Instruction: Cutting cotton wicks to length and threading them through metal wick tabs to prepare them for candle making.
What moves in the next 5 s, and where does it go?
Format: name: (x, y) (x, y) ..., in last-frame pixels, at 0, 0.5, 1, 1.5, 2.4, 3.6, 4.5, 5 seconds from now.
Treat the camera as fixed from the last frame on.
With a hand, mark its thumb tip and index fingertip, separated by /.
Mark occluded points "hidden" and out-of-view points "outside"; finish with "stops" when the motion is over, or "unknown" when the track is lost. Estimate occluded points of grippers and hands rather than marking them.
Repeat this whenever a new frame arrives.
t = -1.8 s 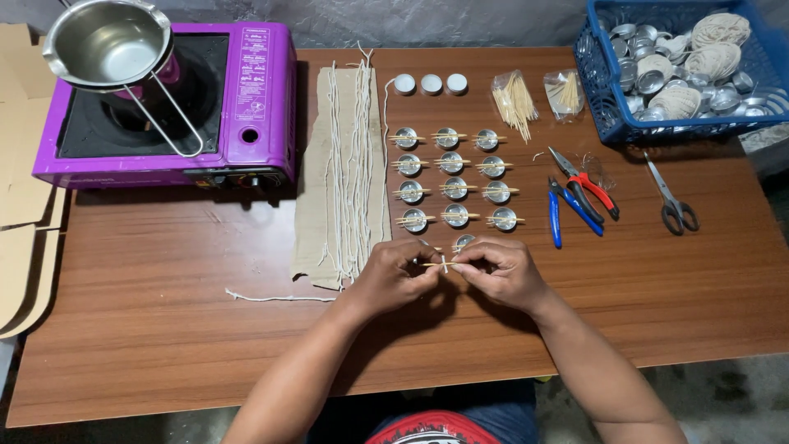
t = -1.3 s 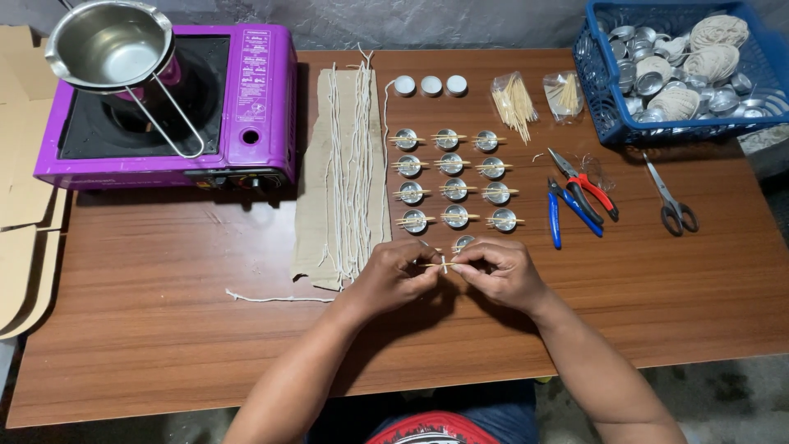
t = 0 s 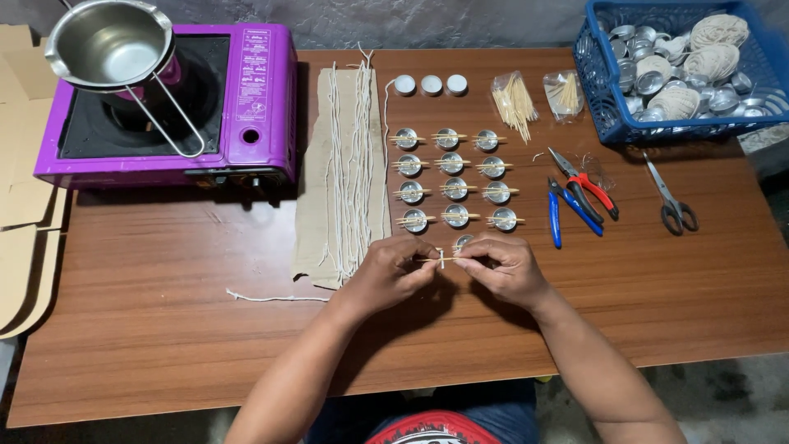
toothpick holder with short wick: (443, 259) (442, 259) (443, 260) (443, 253) (442, 252) (430, 234) stops
aluminium tealight cup: hidden hidden hidden hidden hidden hidden (654, 90) (586, 124)
left hand: (438, 265)/(436, 260) (442, 265)/(438, 260) (442, 264)/(438, 260) (435, 259)/(436, 253) (434, 258)/(438, 251) (424, 240)/(427, 225) stops
right hand: (458, 261)/(457, 259) (458, 261)/(457, 259) (459, 260)/(458, 257) (461, 254)/(460, 253) (458, 254)/(458, 252) (633, 117)/(627, 115) (654, 91)/(651, 89) (590, 131)/(587, 132)

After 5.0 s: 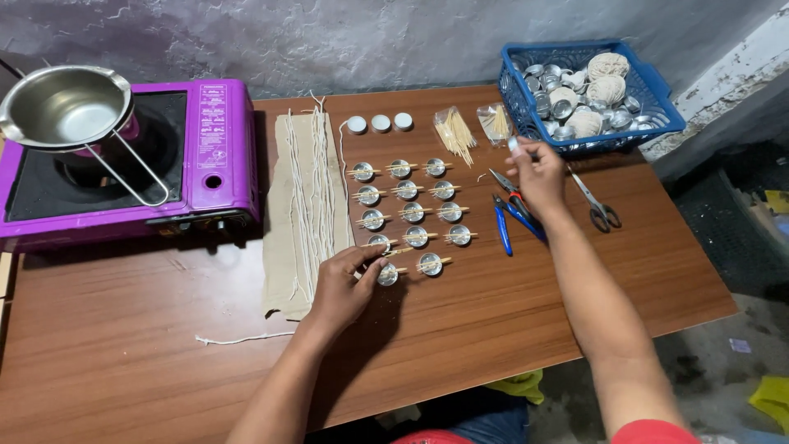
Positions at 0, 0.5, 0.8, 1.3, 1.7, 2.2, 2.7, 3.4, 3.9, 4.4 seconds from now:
toothpick holder with short wick: (392, 253) (393, 256) (395, 256) (393, 256) (393, 255) (393, 255) (395, 255) (404, 258) (474, 185) (475, 186)
aluminium tealight cup: (514, 146) (474, 172) (488, 173) (497, 186) (484, 196) (476, 187) stops
right hand: (518, 151)/(517, 152) (477, 178)/(480, 176) (492, 178)/(495, 178) (492, 194)/(501, 190) (480, 207)/(488, 188) (472, 199)/(479, 174) (471, 199)/(480, 173) (418, 257)/(414, 255) (489, 180)/(487, 178) (490, 184)/(488, 179)

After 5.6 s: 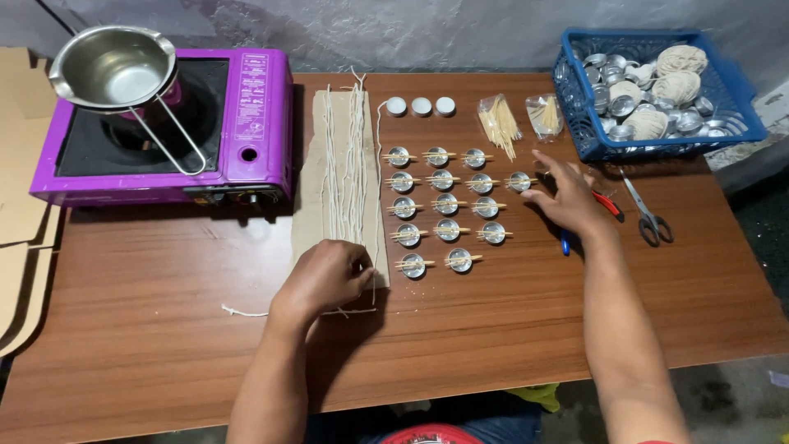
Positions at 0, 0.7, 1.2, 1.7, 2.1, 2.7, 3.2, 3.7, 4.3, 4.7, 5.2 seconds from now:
length of white cotton wick: (266, 314) (273, 315) (273, 298) (273, 292) (290, 302) (293, 318) (303, 320) stops
black-handled scissors: (645, 213) (645, 213) (647, 217) (645, 217) (645, 211) (427, 354) (403, 347) (400, 346) (405, 345) stops
left hand: (367, 270)/(364, 270) (347, 304)/(345, 309) (351, 289)/(359, 293) (342, 287)/(362, 285) (368, 289)/(371, 283) (374, 293)/(368, 291) (386, 307)/(373, 311) (384, 305)/(375, 308) (385, 309)/(373, 316) stops
right hand: (529, 200)/(536, 156) (624, 216)/(623, 212) (665, 227)/(662, 220) (645, 234)/(645, 222) (642, 232)/(650, 214) (437, 372)/(428, 353) (403, 357)/(402, 348) (398, 357)/(397, 348) (399, 358)/(402, 352) (398, 360)/(402, 358) (399, 362)/(403, 359)

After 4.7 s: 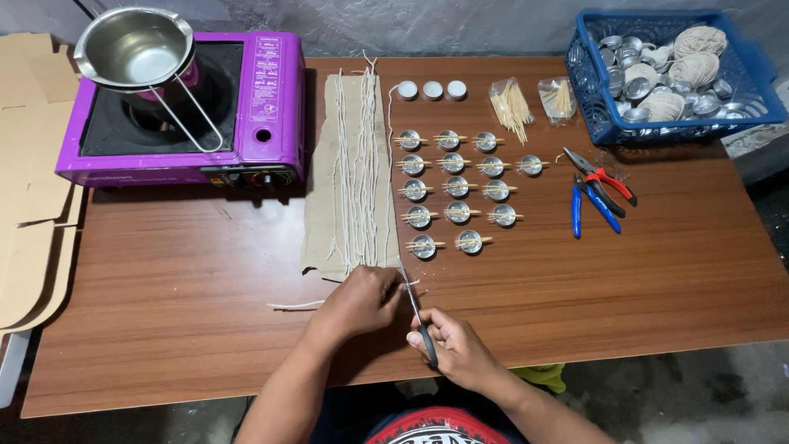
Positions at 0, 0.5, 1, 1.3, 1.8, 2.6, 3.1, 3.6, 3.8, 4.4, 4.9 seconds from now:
length of white cotton wick: (320, 303) (322, 303) (320, 303) (319, 297) (323, 294) (311, 261) (301, 262) stops
black-handled scissors: (419, 321) (421, 322) (419, 323) (424, 323) (427, 322) (633, 202) (655, 195) stops
left hand: (399, 288)/(388, 295) (400, 290)/(390, 297) (400, 288)/(391, 296) (397, 287)/(389, 292) (402, 288)/(397, 291) (378, 259)/(381, 254) (384, 242)/(386, 232) (369, 194)/(370, 181) (361, 193)/(364, 182) stops
right hand: (411, 337)/(414, 335) (412, 339)/(416, 337) (410, 343)/(414, 335) (415, 340)/(415, 310) (418, 339)/(419, 284) (628, 230)/(629, 202) (648, 209)/(654, 198) (601, 158)/(602, 154) (542, 133)/(542, 133) (521, 133)/(528, 134) (536, 133)/(538, 135)

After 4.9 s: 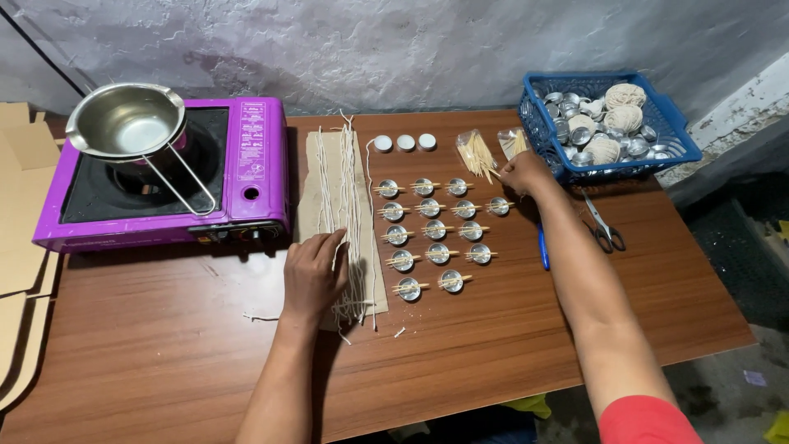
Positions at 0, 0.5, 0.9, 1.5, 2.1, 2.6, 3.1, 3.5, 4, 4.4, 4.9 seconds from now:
pair of wooden toothpicks: (496, 174) (493, 179) (420, 270) (419, 283) (412, 282) (417, 283) (416, 284) (393, 269) stops
left hand: (346, 243)/(345, 231) (348, 246)/(350, 234) (419, 280)/(413, 266) (419, 280)/(413, 276) (417, 279)/(410, 276) (413, 284)/(416, 276) (410, 295)/(414, 289) (393, 279)/(397, 276) (389, 267)/(387, 265) stops
right hand: (499, 178)/(501, 179) (501, 179)/(494, 173) (428, 279)/(420, 272) (423, 291)/(419, 280) (420, 294)/(416, 283) (425, 285)/(419, 282) (425, 289)/(425, 286) (472, 236)/(471, 234) (558, 197)/(572, 187) (563, 200)/(567, 195) (568, 188)/(571, 187)

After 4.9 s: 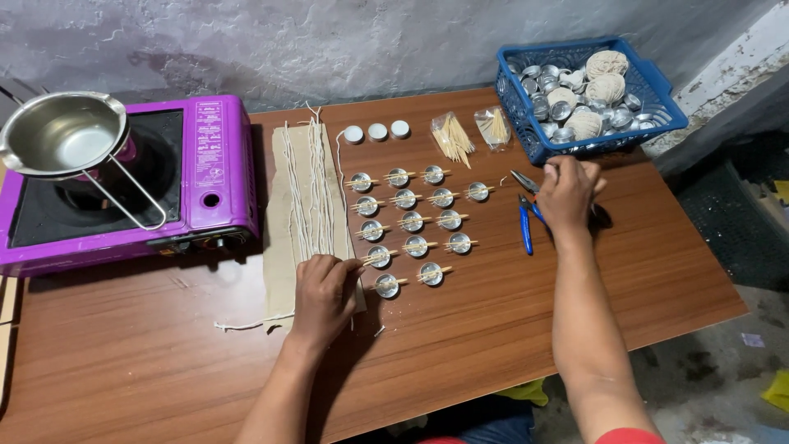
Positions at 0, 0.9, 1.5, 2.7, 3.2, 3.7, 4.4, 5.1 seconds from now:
pair of wooden toothpicks: (365, 263) (367, 262) (368, 263) (367, 264) (388, 284) (398, 293) (404, 292) (398, 289)
thin piece of wire: hidden (522, 175) (558, 183) (506, 221) (417, 291) (414, 292) (413, 294) (404, 294)
left hand: (359, 268)/(358, 267) (363, 271)/(361, 269) (362, 271)/(361, 270) (366, 273)/(364, 272) (387, 286)/(387, 280) (394, 293)/(397, 289) stops
right hand: (548, 168)/(550, 167) (531, 181)/(530, 176) (565, 172)/(566, 171) (508, 205)/(507, 202) (422, 287)/(417, 283) (422, 282)/(421, 278) (398, 310)/(401, 298) (398, 298)/(398, 301)

